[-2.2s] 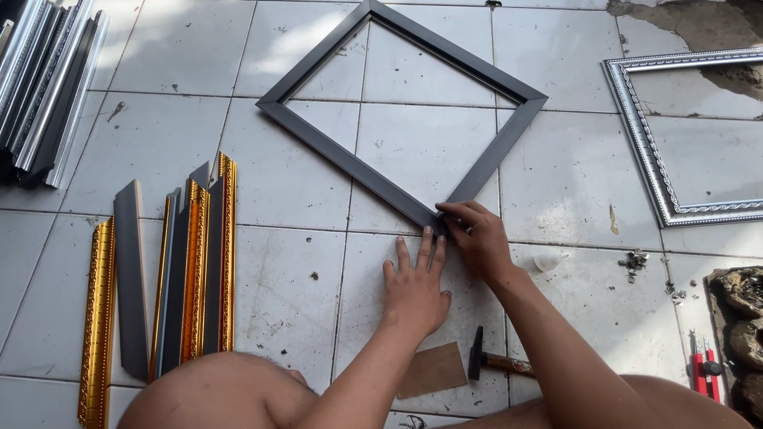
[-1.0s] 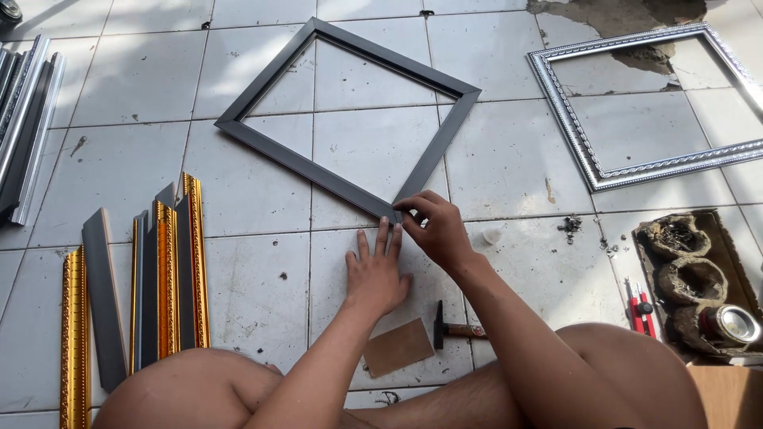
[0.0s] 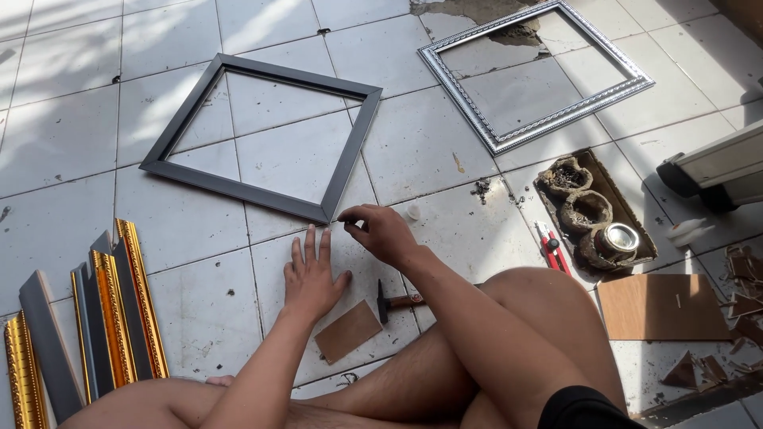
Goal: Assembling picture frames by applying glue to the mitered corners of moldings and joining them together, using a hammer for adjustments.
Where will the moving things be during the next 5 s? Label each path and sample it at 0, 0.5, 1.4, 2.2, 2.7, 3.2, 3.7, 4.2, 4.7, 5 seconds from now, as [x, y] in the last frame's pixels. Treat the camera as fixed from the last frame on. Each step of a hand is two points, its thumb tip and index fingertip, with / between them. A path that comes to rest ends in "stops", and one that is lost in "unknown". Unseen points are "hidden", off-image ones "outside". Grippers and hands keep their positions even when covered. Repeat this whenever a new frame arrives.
hammer with wooden handle: [407, 302] [407, 302] [407, 302] [407, 302] [405, 276] [339, 218] [343, 227] [340, 227] [332, 227] [332, 226]
small metal V-nail: [339, 219] [321, 208] [317, 207] [311, 216] stops
left hand: [347, 273]/[326, 233] [346, 263]/[323, 225] [345, 263]/[324, 226] [345, 266]/[325, 228] [339, 260]/[319, 230] [336, 265]/[315, 230] [341, 266]/[319, 231] [343, 266]/[319, 231] [343, 264]/[316, 231] [350, 264]/[319, 231]
right hand: [350, 229]/[340, 218] [329, 213]/[319, 203] [325, 209]/[314, 190] [343, 210]/[335, 191] [391, 288]/[388, 273] [345, 230]/[334, 201] [352, 241]/[339, 211] [346, 241]/[337, 212] [340, 240]/[322, 212] [341, 239]/[321, 214]

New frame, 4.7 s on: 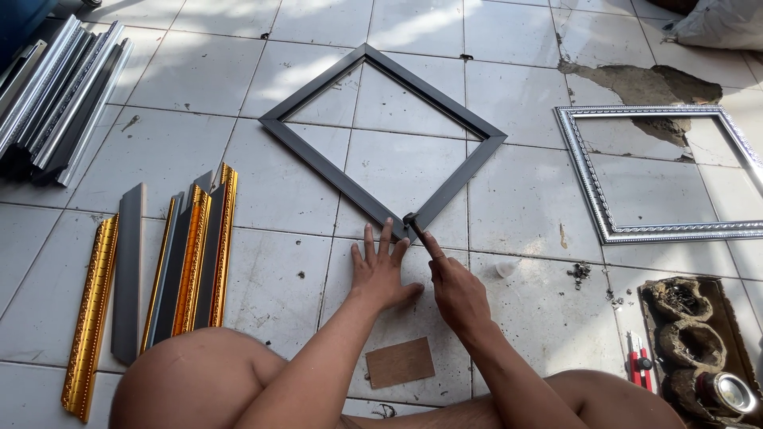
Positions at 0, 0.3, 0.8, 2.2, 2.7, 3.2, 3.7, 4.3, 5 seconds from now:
hammer with wooden handle: [432, 249] [431, 248] [433, 243] [431, 252] [437, 243] [431, 253] [432, 251] [430, 251] [420, 319]
left hand: [419, 287]/[402, 243] [426, 289]/[404, 244] [419, 290]/[404, 246] [419, 280]/[409, 243] [419, 282]/[408, 244] [418, 281]/[409, 243] [420, 282]/[409, 243] [416, 281]/[408, 243] [403, 267]/[396, 228]
right hand: [433, 265]/[426, 231] [433, 264]/[423, 232] [433, 261]/[428, 225] [433, 266]/[425, 235] [437, 257]/[437, 222] [433, 266]/[426, 235] [433, 264]/[429, 230] [431, 265]/[426, 235] [422, 294]/[427, 304]

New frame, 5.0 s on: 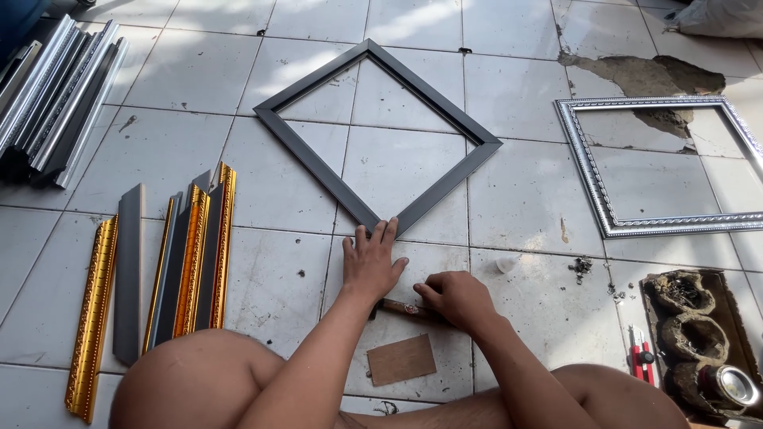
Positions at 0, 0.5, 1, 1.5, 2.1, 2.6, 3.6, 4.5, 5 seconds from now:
silver picture frame with dark gray back: [376, 133] [390, 152] [424, 102] [430, 102] [368, 104] [375, 82] [399, 142] [395, 134] [395, 134]
left hand: [402, 260]/[394, 222] [407, 248]/[404, 225] [396, 215]/[394, 184] [393, 230]/[390, 194] [345, 132]/[358, 170] [381, 154]/[385, 170] [400, 244]/[408, 222] [426, 279]/[425, 239] [427, 281]/[423, 239]
right hand: [421, 287]/[427, 297] [425, 247]/[416, 253] [462, 209]/[444, 204] [449, 219]/[437, 215] [432, 228]/[412, 222] [429, 239]/[410, 231] [448, 217]/[448, 216] [595, 275]/[593, 267] [590, 258]/[591, 252]

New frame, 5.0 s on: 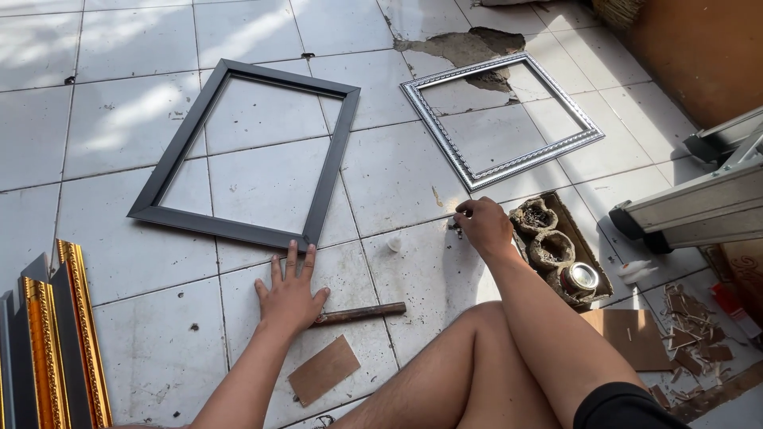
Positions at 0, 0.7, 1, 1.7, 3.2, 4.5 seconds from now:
hammer with wooden handle: [352, 315] [352, 315] [352, 315] [352, 315] [352, 315] [338, 323]
small metal V-nail: hidden hidden [484, 213] [473, 196] [291, 233] [288, 257]
left hand: [324, 288]/[311, 248] [325, 289]/[311, 249] [326, 288]/[312, 247] [325, 287]/[311, 248] [327, 289]/[298, 246] [302, 308]/[291, 271]
right hand: [459, 220]/[459, 214] [457, 226]/[452, 220] [487, 220]/[485, 212] [477, 197]/[476, 198] [300, 234]/[283, 208] [347, 337]/[343, 318]

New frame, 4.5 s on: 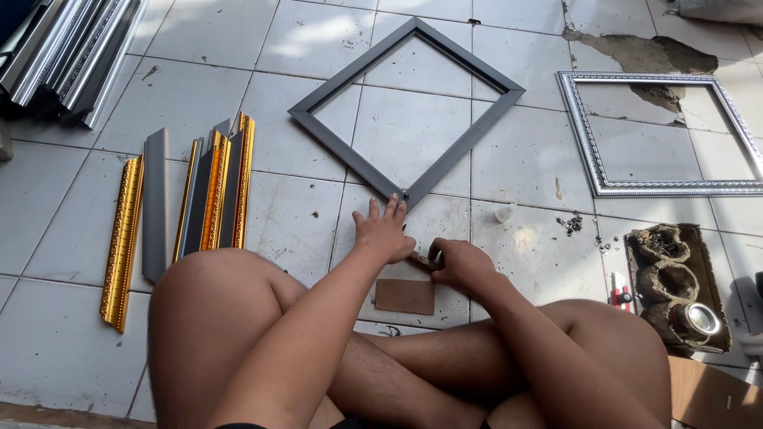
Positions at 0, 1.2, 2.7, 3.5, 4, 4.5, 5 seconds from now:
hammer with wooden handle: [429, 265] [436, 281] [441, 264] [445, 239] [445, 231] [445, 225] [434, 221]
small metal V-nail: [405, 193] [414, 217] [404, 216] stops
left hand: [404, 239]/[401, 206] [400, 275]/[410, 233] [379, 242]/[372, 217] [397, 260]/[408, 232] [397, 265]/[407, 235] [391, 256]/[396, 222] [399, 260]/[399, 222]
right hand: [437, 276]/[437, 260] [418, 217]/[413, 211] [425, 267]/[426, 255] [437, 233]/[427, 206] [436, 226]/[433, 195] [437, 223]/[433, 193] [427, 219]/[421, 187]

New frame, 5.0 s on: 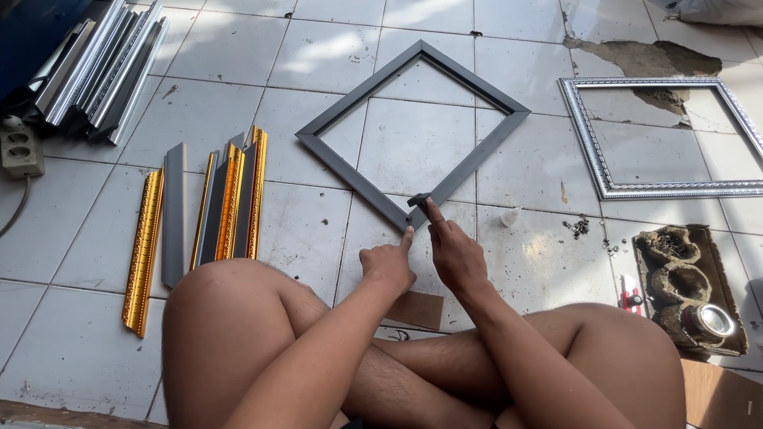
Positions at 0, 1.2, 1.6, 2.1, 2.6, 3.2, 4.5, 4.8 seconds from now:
silver picture frame with dark gray back: [414, 131] [414, 131] [414, 131] [414, 131] [414, 131] [414, 131] [423, 135] [395, 133]
hammer with wooden handle: [441, 231] [437, 237] [441, 230] [440, 236] [438, 236] [452, 242] [440, 287] [440, 287]
left hand: [405, 269]/[406, 231] [406, 268]/[407, 232] [406, 270]/[409, 233] [405, 267]/[408, 231] [405, 267]/[408, 231] [393, 263]/[393, 233] [353, 173]/[327, 138] [402, 207]/[375, 202]
right hand: [434, 229]/[429, 198] [430, 234]/[422, 208] [435, 229]/[433, 199] [431, 232]/[425, 204] [431, 234]/[423, 207] [436, 239]/[448, 254] [522, 202]/[505, 200] [430, 224]/[422, 231]

